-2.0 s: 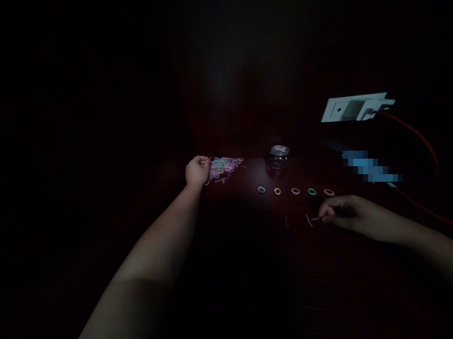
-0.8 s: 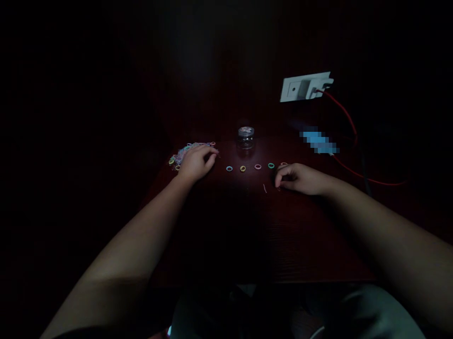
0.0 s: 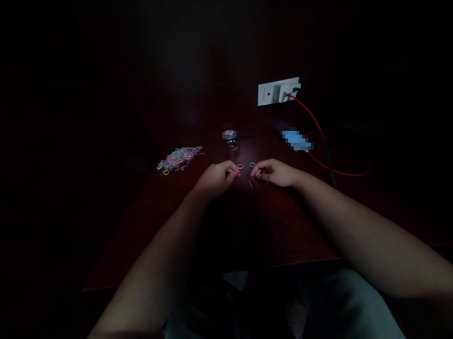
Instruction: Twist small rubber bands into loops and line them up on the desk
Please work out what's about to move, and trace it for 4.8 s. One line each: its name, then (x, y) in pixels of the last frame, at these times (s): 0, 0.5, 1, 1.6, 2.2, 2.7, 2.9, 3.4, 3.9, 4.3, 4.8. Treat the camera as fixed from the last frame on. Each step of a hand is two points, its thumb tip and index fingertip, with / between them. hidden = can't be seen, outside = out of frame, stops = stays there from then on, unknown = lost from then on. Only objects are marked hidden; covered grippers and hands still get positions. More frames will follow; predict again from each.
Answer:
left hand: (236, 174)/(241, 175) (240, 182)/(244, 182) (239, 182)/(243, 182) (240, 181)/(245, 179) (242, 183)/(246, 183) (242, 184)/(246, 184) (245, 187)/(249, 185) (242, 191)/(252, 187) stops
right hand: (256, 178)/(251, 177) (258, 177)/(254, 183) (258, 178)/(255, 184) (259, 180)/(254, 184) (262, 185)/(258, 187) (261, 183)/(259, 187) (260, 182)/(259, 186) (260, 176)/(256, 179) (256, 185)/(256, 182) (257, 181)/(254, 182) (261, 183)/(254, 186)

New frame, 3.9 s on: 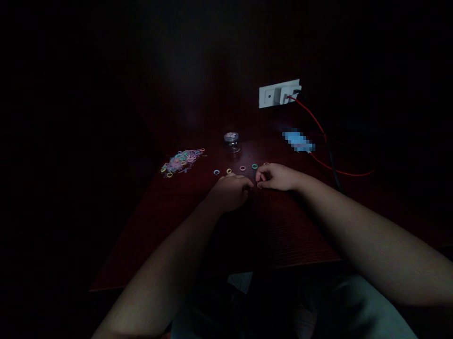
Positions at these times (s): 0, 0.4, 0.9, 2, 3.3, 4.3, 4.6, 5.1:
left hand: (246, 192)/(254, 188) (243, 192)/(254, 187) (246, 192)/(255, 188) (245, 192)/(254, 187) (259, 197)/(259, 184) (257, 198)/(260, 191) (260, 200)/(264, 192) (237, 186)/(248, 186)
right hand: (258, 186)/(259, 183) (260, 183)/(256, 183) (264, 185)/(256, 187) (263, 181)/(261, 184) (265, 183)/(263, 185) (268, 186)/(265, 185) (267, 187)/(266, 186) (268, 182)/(269, 182)

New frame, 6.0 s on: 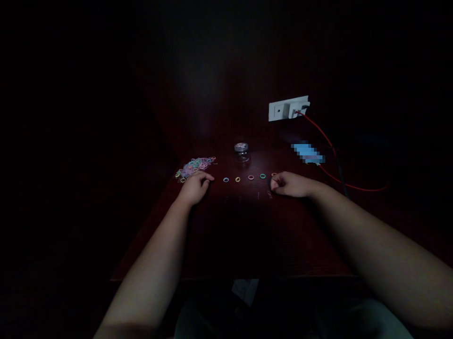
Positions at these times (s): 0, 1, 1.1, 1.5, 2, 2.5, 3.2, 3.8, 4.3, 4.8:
small yellow rubber band: hidden hidden hidden hidden hidden hidden hidden (181, 174) (186, 176) (196, 184)
left hand: (208, 180)/(214, 179) (205, 182)/(203, 179) (205, 182)/(202, 177) (191, 173)/(183, 168) (205, 180)/(198, 171) (175, 174)/(181, 168) (184, 180)/(185, 180) (180, 175)/(181, 177) (190, 176)/(185, 176) (201, 187)/(197, 184)

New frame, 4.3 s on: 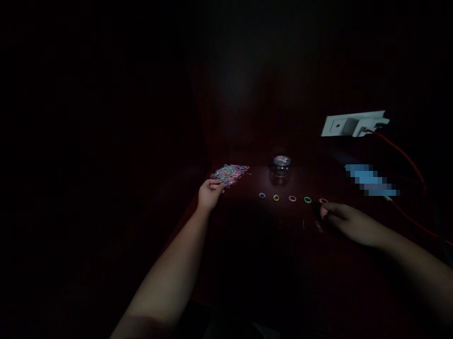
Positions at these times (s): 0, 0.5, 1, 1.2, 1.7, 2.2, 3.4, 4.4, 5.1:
small yellow rubber band: (220, 184) (231, 195) (249, 200) (255, 196) (253, 194) (264, 193) (297, 210) stops
left hand: (225, 185)/(219, 184) (236, 199)/(231, 194) (252, 202)/(248, 198) (255, 199)/(253, 198) (254, 194)/(253, 192) (266, 195)/(267, 194) (294, 211)/(293, 208) (298, 219)/(293, 216) (291, 210)/(290, 210)
right hand: (326, 219)/(328, 223) (322, 218)/(323, 220) (330, 211)/(339, 209) (331, 215)/(348, 217) (334, 215)/(349, 217) (326, 215)/(346, 219) (301, 215)/(296, 214) (298, 216)/(301, 217) (297, 217)/(297, 217)

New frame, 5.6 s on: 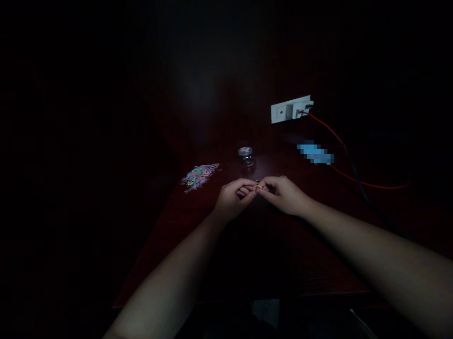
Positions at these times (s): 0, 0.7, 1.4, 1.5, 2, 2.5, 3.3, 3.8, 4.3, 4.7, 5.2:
small yellow rubber band: (258, 187) (257, 186) (260, 182) (268, 172) (292, 163) (278, 173) (272, 180) (271, 180) (270, 182) (260, 192) (259, 190)
left hand: (257, 193)/(257, 185) (256, 191)/(255, 186) (252, 189)/(252, 187) (243, 184)/(245, 183) (235, 190)/(239, 185) (231, 187)/(233, 183) (235, 190)/(237, 189) (239, 191)/(236, 183) (241, 191)/(237, 183) (259, 199)/(260, 191) (258, 193)/(259, 192)
right hand: (258, 191)/(258, 195) (259, 189)/(258, 187) (264, 183)/(264, 185) (270, 173)/(272, 177) (293, 162)/(293, 166) (280, 173)/(279, 176) (273, 180)/(274, 181) (272, 180)/(273, 181) (270, 183)/(270, 183) (260, 192)/(261, 192) (264, 193)/(261, 193)

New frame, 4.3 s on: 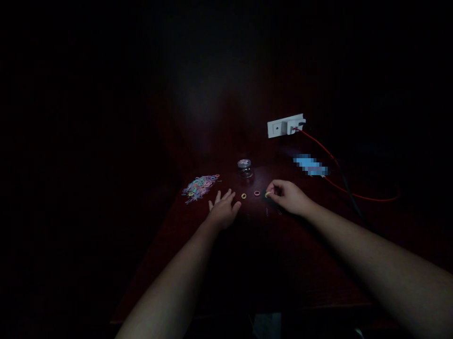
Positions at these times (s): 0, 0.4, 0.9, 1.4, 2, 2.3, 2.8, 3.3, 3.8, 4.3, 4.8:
small yellow rubber band: (268, 194) (257, 203) (256, 202) (256, 202) (256, 202) (257, 202) (257, 203) (256, 203) (256, 202) stops
left hand: (240, 202)/(237, 194) (257, 210)/(257, 202) (255, 205)/(256, 203) (253, 203)/(254, 202) (255, 206)/(254, 203) (254, 205)/(255, 204) (255, 206)/(254, 206) (256, 208)/(254, 207) (255, 207)/(255, 204) (254, 206)/(255, 204) (255, 204)/(254, 201)
right hand: (267, 195)/(267, 195) (258, 203)/(258, 203) (261, 205)/(259, 204) (260, 204)/(259, 205) (259, 203)/(259, 204) (259, 203)/(259, 205) (259, 203)/(259, 205) (258, 204)/(258, 205) (259, 203)/(258, 204) (258, 203)/(259, 204) (258, 204)/(256, 200)

